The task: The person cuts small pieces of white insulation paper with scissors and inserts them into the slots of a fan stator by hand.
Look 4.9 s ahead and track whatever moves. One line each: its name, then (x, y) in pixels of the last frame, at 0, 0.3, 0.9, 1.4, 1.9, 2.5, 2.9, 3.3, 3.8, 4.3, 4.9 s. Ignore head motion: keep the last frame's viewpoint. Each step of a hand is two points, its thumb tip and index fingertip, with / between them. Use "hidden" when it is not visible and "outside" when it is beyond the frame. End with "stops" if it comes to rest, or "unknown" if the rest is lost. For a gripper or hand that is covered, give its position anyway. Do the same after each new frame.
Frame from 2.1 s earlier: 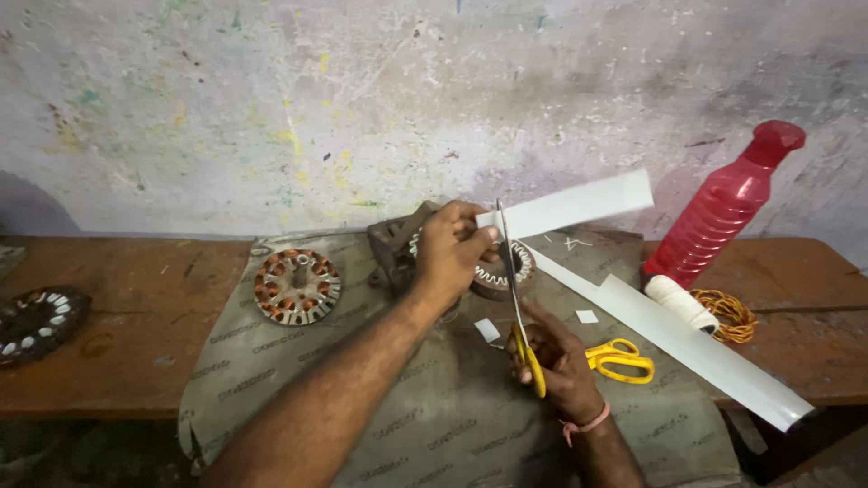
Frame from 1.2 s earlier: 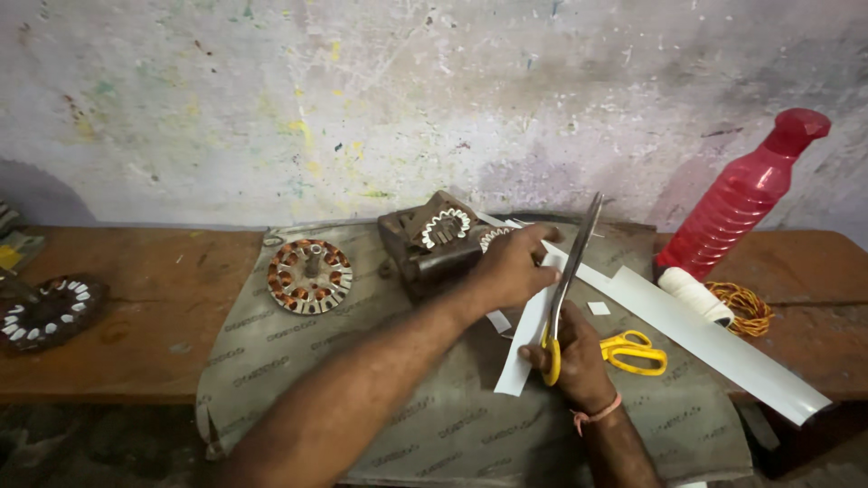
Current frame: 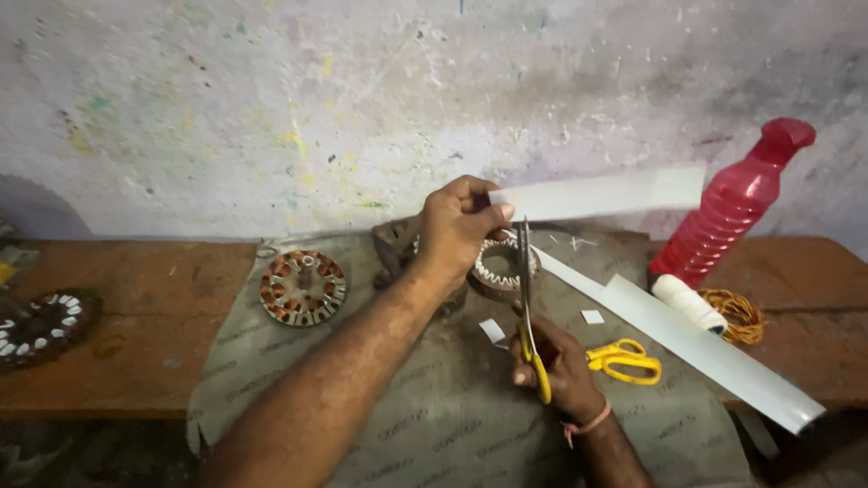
large yellow-handled scissors: (528, 319) (524, 311) (523, 310) (524, 311) (525, 310) (524, 312) (521, 319) (520, 321) (584, 309) (539, 317) (522, 319)
short white insulation paper strip: (597, 194) (594, 225) (591, 222) (593, 225) (593, 226) (575, 217) (578, 271) (557, 289) (522, 282) (481, 97) (556, 212)
left hand: (504, 207)/(498, 193) (510, 231)/(506, 220) (509, 234)/(505, 224) (510, 235)/(506, 226) (513, 235)/(509, 226) (512, 239)/(506, 227) (503, 238)/(495, 232) (506, 235)/(499, 233) (497, 325)/(501, 311) (418, 144)/(391, 109) (493, 226)/(492, 211)
right hand: (512, 380)/(513, 308) (504, 375)/(514, 304) (504, 375)/(512, 303) (504, 375)/(511, 306) (504, 374)/(513, 305) (502, 373)/(513, 311) (506, 383)/(511, 317) (503, 385)/(509, 322) (564, 344)/(562, 302) (522, 383)/(521, 313) (508, 387)/(511, 314)

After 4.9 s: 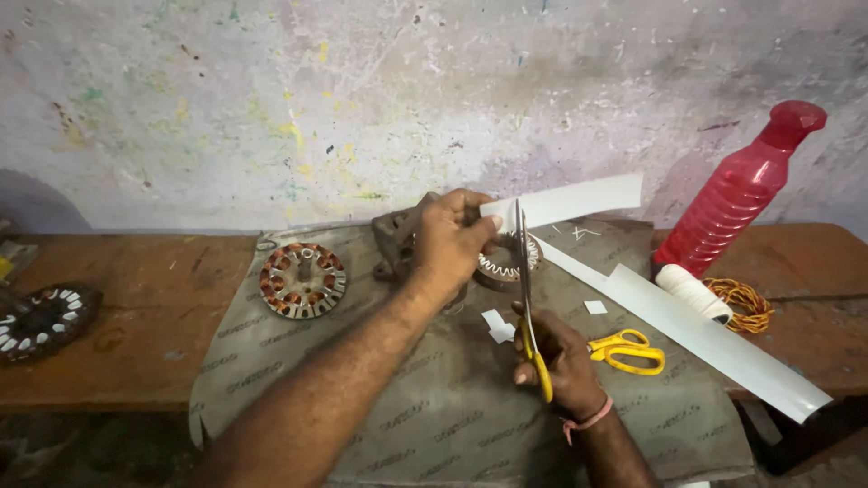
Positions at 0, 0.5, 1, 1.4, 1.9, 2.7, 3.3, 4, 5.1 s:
large yellow-handled scissors: (528, 312) (527, 312) (528, 308) (529, 310) (528, 310) (527, 313) (525, 315) (589, 306) (532, 317)
short white insulation paper strip: (563, 202) (580, 214) (584, 215) (586, 217) (583, 218) (585, 221) (568, 259) (526, 252) (502, 133)
left hand: (498, 217)/(497, 201) (509, 223)/(507, 209) (513, 228)/(510, 219) (514, 228)/(511, 220) (512, 231)/(511, 221) (507, 230)/(506, 223) (505, 228)/(501, 225) (511, 251)/(513, 238) (447, 166)/(437, 141)
right hand: (512, 381)/(516, 307) (512, 379)/(514, 309) (509, 374)/(516, 307) (509, 375)/(517, 306) (511, 375)/(516, 307) (507, 377)/(515, 314) (509, 380)/(512, 321) (576, 340)/(569, 297) (520, 386)/(515, 314)

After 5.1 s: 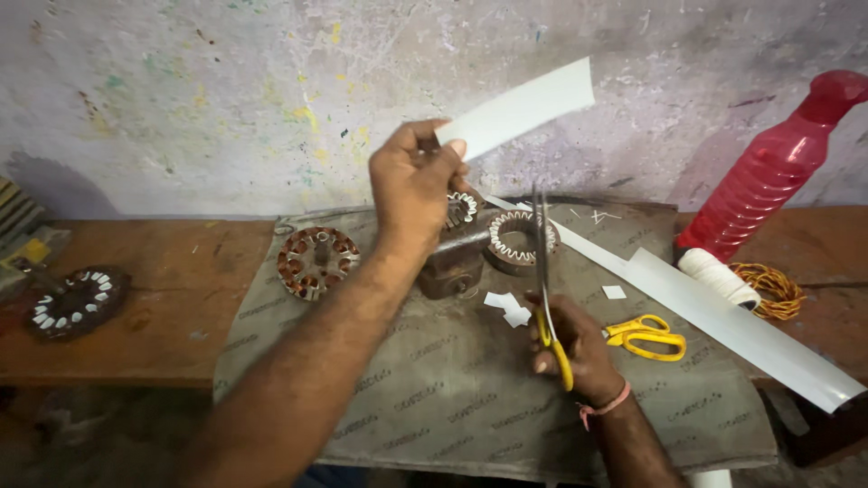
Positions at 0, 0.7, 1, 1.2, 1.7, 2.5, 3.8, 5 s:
large yellow-handled scissors: (547, 301) (543, 296) (542, 295) (544, 296) (547, 298) (547, 299) (605, 263) (603, 270)
short white insulation paper strip: (518, 110) (595, 201) (597, 202) (596, 202) (601, 202) (584, 191) (538, 276) (538, 276)
small white paper piece: (509, 304) (509, 304) (509, 304) (509, 304) (509, 304) (509, 304) (509, 304) (515, 281)
left hand: (460, 144)/(448, 117) (528, 216)/(527, 203) (528, 216)/(528, 205) (528, 216)/(528, 206) (530, 217)/(528, 206) (532, 215)/(528, 205) (470, 316)/(477, 302) (459, 309)/(463, 296)
right hand: (533, 370)/(528, 297) (524, 363)/(527, 294) (524, 365)/(528, 294) (525, 365)/(529, 295) (526, 363)/(529, 299) (522, 359)/(531, 303) (600, 276)/(629, 267) (485, 331)/(471, 306)

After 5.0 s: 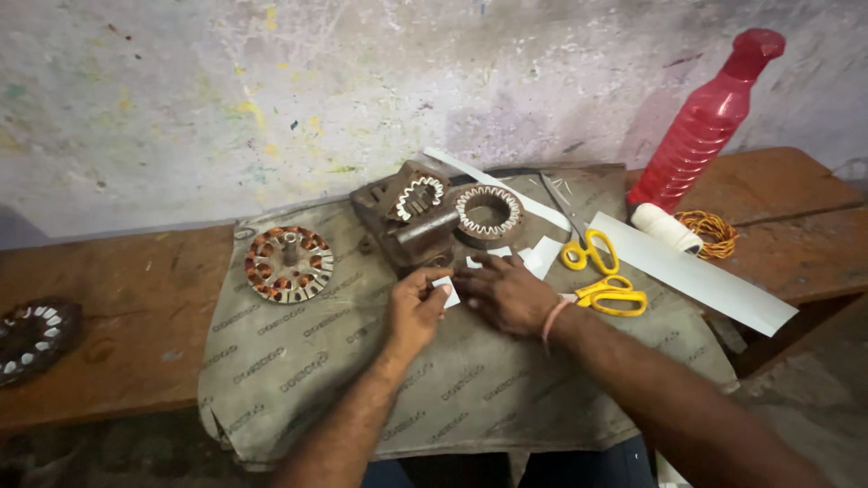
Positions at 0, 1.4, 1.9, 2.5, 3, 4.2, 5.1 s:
smaller yellow-handled scissors: (591, 296) (624, 291) (609, 286) (607, 284) (609, 283) (608, 284) (633, 298)
small white paper piece: (446, 291) (486, 296) (507, 289) (508, 290) (510, 291) (507, 287) (516, 285)
left hand: (447, 287)/(449, 274) (478, 284)/(480, 280) (500, 277)/(499, 257) (497, 277)/(500, 258) (501, 281)/(505, 259) (489, 282)/(497, 272) (513, 289)/(504, 262)
right hand: (477, 305)/(460, 282) (534, 265)/(544, 256) (514, 279)/(503, 268) (513, 284)/(499, 271) (517, 282)/(505, 274) (559, 250)/(552, 235) (583, 231)/(578, 225)

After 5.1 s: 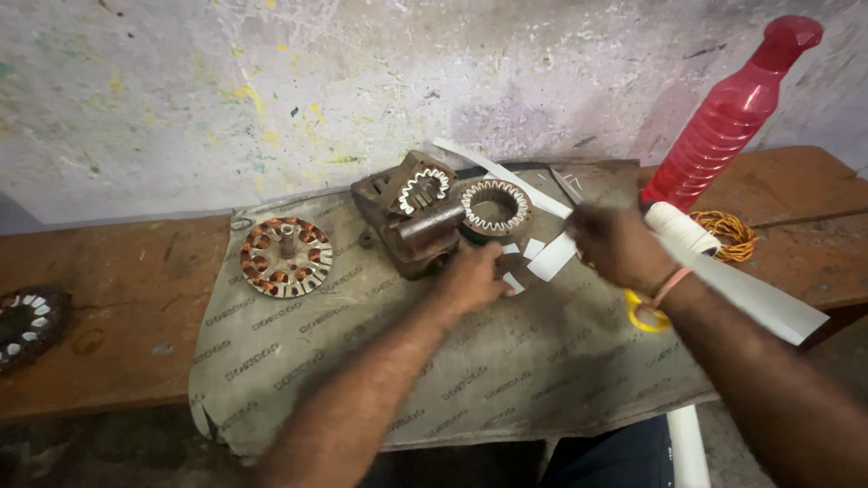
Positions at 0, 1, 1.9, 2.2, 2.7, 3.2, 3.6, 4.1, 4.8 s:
smaller yellow-handled scissors: (633, 298) (615, 298) (622, 287) (620, 291) (611, 299) (608, 301) (607, 304) (610, 313) (616, 306)
left hand: (509, 287)/(501, 259) (508, 289)/(503, 248) (510, 278)/(494, 235) (493, 286)/(498, 240) (489, 286)/(517, 231) (490, 281)/(516, 225) (490, 283)/(511, 235) (490, 283)/(513, 240) (500, 267)/(525, 233)
right hand: (583, 228)/(577, 222) (529, 275)/(526, 269) (546, 272)/(530, 261) (540, 291)/(517, 266) (535, 294)/(518, 270) (532, 290)/(519, 271) (531, 295)/(520, 272) (530, 298)/(518, 283) (551, 281)/(547, 267)

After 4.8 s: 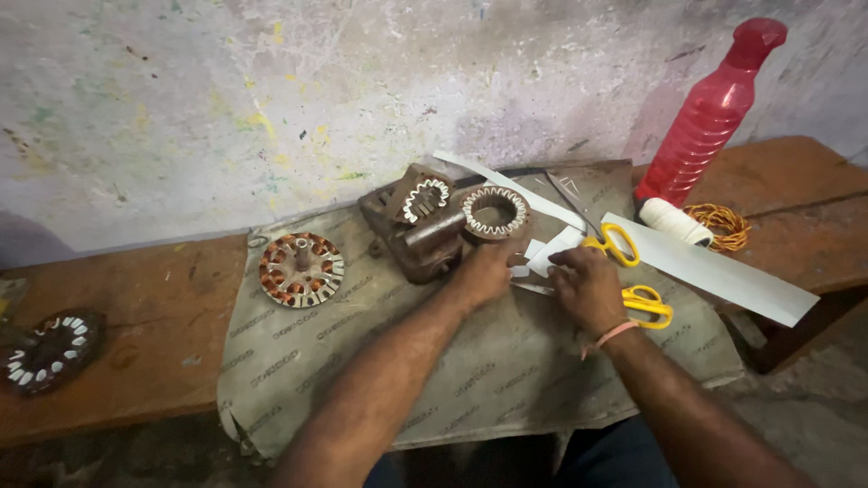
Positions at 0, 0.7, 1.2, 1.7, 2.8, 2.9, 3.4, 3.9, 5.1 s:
large yellow-handled scissors: (594, 226) (594, 226) (594, 226) (594, 226) (594, 226) (594, 226) (594, 226) (586, 223) (507, 264)
small white paper piece: (519, 271) (516, 251) hidden hidden hidden hidden (450, 272) (471, 255) (472, 172)
left hand: (506, 266)/(528, 232) (508, 252)/(512, 246) (430, 262)/(424, 262) (429, 269)/(423, 271) (432, 270)/(426, 271) (431, 269)/(425, 268) (453, 278)/(450, 254) (472, 249)/(469, 253) (465, 170)/(463, 175)
right hand: (555, 276)/(551, 263) (523, 263)/(521, 247) (437, 231)/(431, 198) (433, 228)/(424, 209) (431, 218)/(424, 206) (427, 217)/(428, 206) (473, 269)/(471, 263) (588, 244)/(605, 226) (516, 318)/(506, 262)

